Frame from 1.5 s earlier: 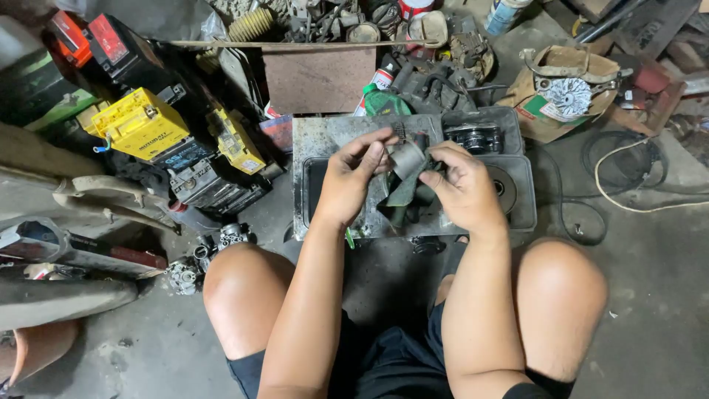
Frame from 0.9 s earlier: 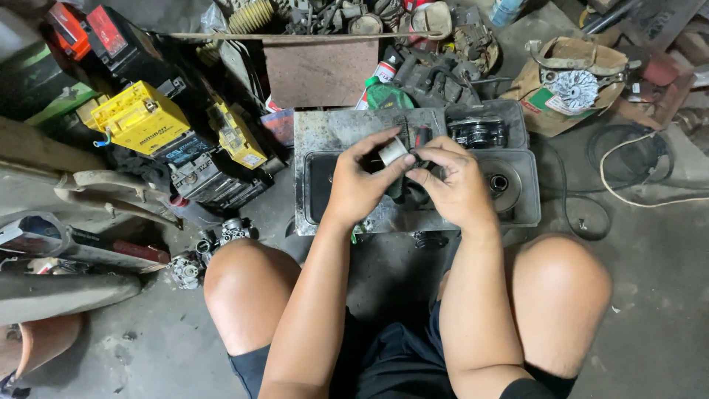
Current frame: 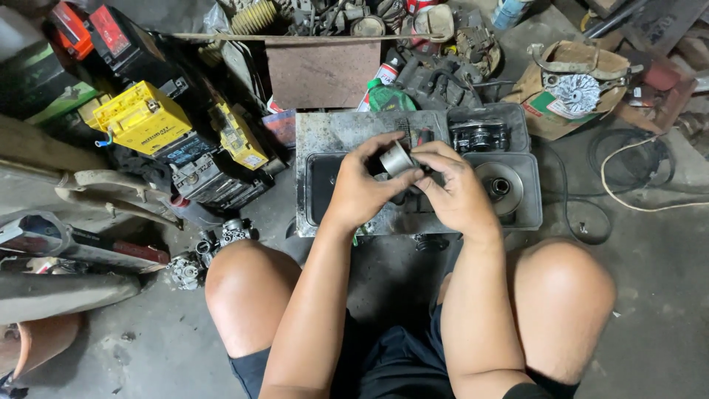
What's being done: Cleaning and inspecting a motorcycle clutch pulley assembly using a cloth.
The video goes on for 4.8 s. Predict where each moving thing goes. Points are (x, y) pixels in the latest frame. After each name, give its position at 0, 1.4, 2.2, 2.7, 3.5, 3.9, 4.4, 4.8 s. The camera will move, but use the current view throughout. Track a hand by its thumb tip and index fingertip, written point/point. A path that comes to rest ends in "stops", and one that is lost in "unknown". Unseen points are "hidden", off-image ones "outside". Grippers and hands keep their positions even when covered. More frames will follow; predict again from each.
silver flanged metal sleeve: (397, 160) (391, 162) (405, 170) (388, 155) (393, 153) (383, 152) (390, 147) (399, 144)
dark green cloth: (412, 186) (400, 191) (425, 171) (411, 187) (409, 176) (408, 173) (392, 201) (391, 202)
left hand: (416, 170)/(400, 131) (409, 169)/(399, 142) (403, 176)/(393, 138) (402, 167)/(374, 142) (399, 151)/(379, 129) (385, 140)/(356, 130) (394, 138)/(377, 135) (399, 149)/(383, 156)
right hand: (410, 175)/(406, 163) (404, 185)/(401, 173) (433, 151)/(437, 128) (412, 170)/(405, 159) (408, 167)/(412, 152) (418, 167)/(433, 156) (413, 153)/(416, 150) (407, 158)/(417, 138)

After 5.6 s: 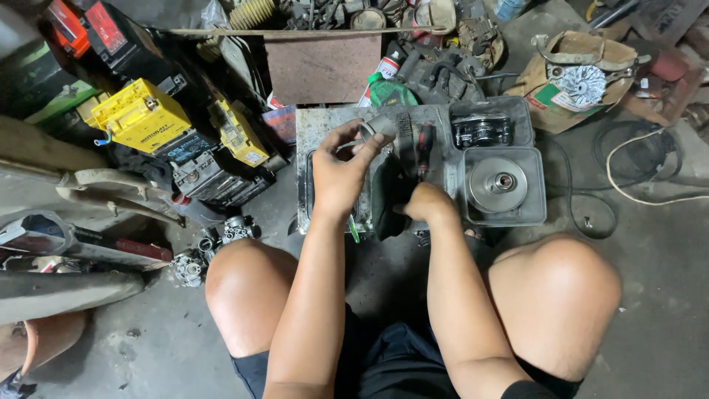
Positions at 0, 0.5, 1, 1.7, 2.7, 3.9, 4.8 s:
silver flanged metal sleeve: (378, 131) (378, 130) (400, 157) (397, 162) (402, 165) (399, 161) (400, 157)
dark green cloth: (388, 194) (391, 187) (420, 175) (422, 178) (417, 174) stops
left hand: (380, 136)/(360, 123) (374, 134)/(360, 124) (397, 150)/(381, 128) (400, 154)/(387, 131) (404, 163)/(395, 151) (403, 153)/(397, 140) (410, 164)/(391, 133)
right hand: (409, 208)/(414, 204) (409, 188)/(418, 197) (452, 142)/(450, 144) (445, 169)/(433, 142) (410, 182)/(407, 149) (398, 181)/(407, 155) (398, 177)/(405, 149)

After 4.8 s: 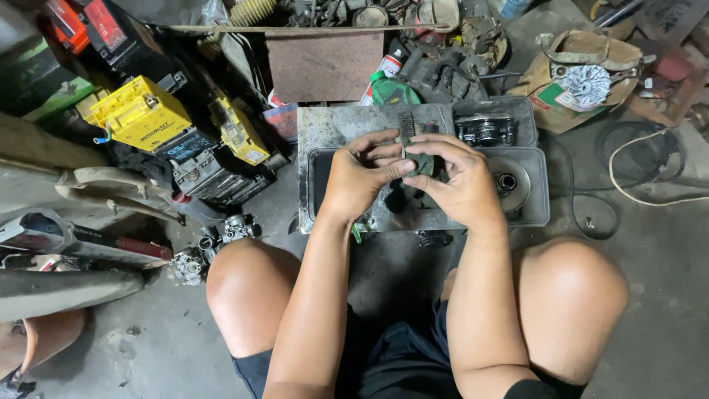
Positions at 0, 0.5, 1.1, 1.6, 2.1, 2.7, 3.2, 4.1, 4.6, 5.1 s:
silver flanged metal sleeve: (403, 158) (406, 157) (406, 156) (404, 159) (409, 159) (417, 162) (415, 161) (411, 161) (414, 161) (423, 166)
dark green cloth: (419, 172) (420, 172) (419, 172) (415, 175) (410, 188) (420, 198) (425, 174) (425, 172) (423, 173) (431, 185)
left hand: (412, 165)/(394, 134) (412, 166)/(395, 127) (411, 165)/(395, 128) (409, 170)/(392, 133) (418, 177)/(397, 130) (429, 189)/(414, 129) (428, 190)/(413, 141) (416, 177)/(408, 148) (422, 181)/(407, 144) (432, 187)/(422, 146)
right hand: (400, 178)/(408, 150) (402, 177)/(412, 152) (401, 178)/(411, 153) (414, 171)/(409, 153) (416, 165)/(417, 149) (426, 165)/(433, 145) (419, 177)/(427, 157) (416, 186)/(427, 153) (417, 179)/(421, 154) (430, 161)/(435, 146)

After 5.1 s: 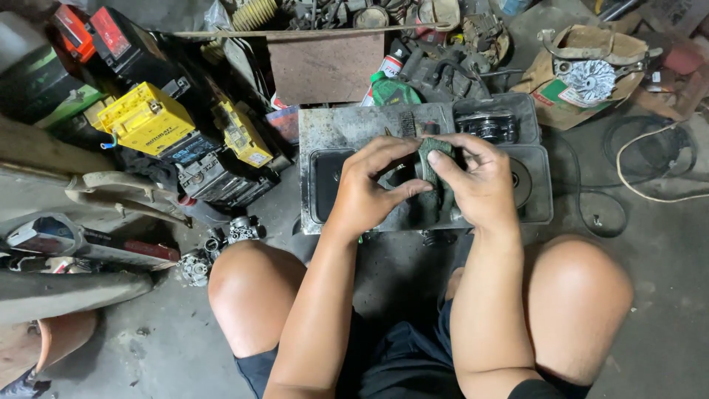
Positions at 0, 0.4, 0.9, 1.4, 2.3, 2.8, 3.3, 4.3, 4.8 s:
silver flanged metal sleeve: (421, 164) (420, 172) (413, 156) (409, 145) (394, 130) (392, 128) (400, 132) (396, 147) (382, 140)
dark green cloth: (430, 183) (437, 188) (421, 179) (436, 157) (432, 164) (415, 166) (413, 169) (418, 166) (425, 165)
left hand: (430, 185)/(418, 144) (434, 186)/(427, 144) (420, 176)/(403, 137) (407, 158)/(385, 126) (381, 138)/(371, 119) (372, 129)/(365, 134) (382, 130)/(371, 135) (404, 157)/(387, 130) (393, 149)/(372, 126)
right hand: (428, 158)/(433, 143) (441, 144)/(436, 146) (428, 157)/(425, 131) (458, 138)/(460, 131) (455, 142)/(459, 129) (406, 153)/(422, 136) (402, 158)/(422, 136) (429, 145)/(438, 131) (452, 135)/(454, 134)

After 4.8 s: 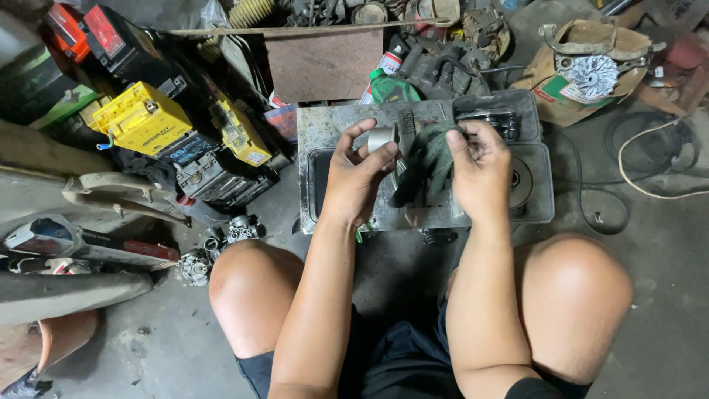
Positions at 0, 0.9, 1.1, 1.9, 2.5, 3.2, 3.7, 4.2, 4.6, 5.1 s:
silver flanged metal sleeve: (382, 140) (403, 154) (401, 153) (393, 149) (389, 144) (382, 142) (407, 147) (389, 132) (382, 129) (396, 139)
dark green cloth: (425, 164) (415, 179) (412, 182) (418, 175) (429, 163) (427, 161) (419, 190) (400, 173) (391, 180) (400, 196)
left hand: (393, 148)/(372, 125) (416, 164)/(402, 136) (415, 162)/(399, 136) (408, 161)/(389, 125) (403, 155)/(381, 122) (393, 154)/(376, 116) (416, 165)/(384, 122) (399, 147)/(360, 124) (395, 143)/(354, 124) (405, 159)/(366, 119)
right hand: (453, 134)/(455, 132) (435, 167)/(418, 129) (417, 174)/(407, 135) (425, 150)/(431, 149) (459, 130)/(463, 135) (436, 155)/(425, 134) (414, 149)/(426, 156) (404, 158)/(399, 142) (396, 153)/(395, 139) (401, 163)/(387, 156)

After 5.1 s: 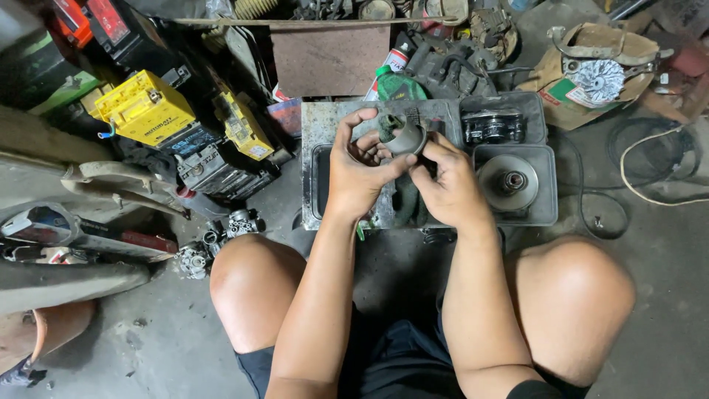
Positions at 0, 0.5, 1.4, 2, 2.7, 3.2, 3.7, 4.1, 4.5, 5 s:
silver flanged metal sleeve: (404, 136) (411, 148) (398, 137) (397, 141) (395, 168) (399, 168) (382, 134) (386, 132) (398, 139) (402, 151)
dark green cloth: (407, 194) (416, 207) (415, 180) (417, 173) (431, 210) (435, 208) (430, 179) (421, 168) (412, 193) (409, 188)
left hand: (413, 157)/(374, 116) (421, 175)/(389, 112) (415, 154)/(380, 115) (414, 132)/(389, 124) (413, 166)/(402, 139) (419, 182)/(405, 158) (369, 118)/(362, 134) (370, 118)/(364, 138) (388, 124)/(374, 139) (402, 137)/(372, 133)
right hand: (409, 160)/(395, 153) (426, 174)/(424, 159) (409, 166)/(400, 179) (409, 165)/(404, 159) (405, 203)/(399, 183) (415, 204)/(409, 194) (434, 154)/(422, 131) (410, 167)/(406, 145) (406, 169)/(398, 152) (401, 170)/(395, 172)

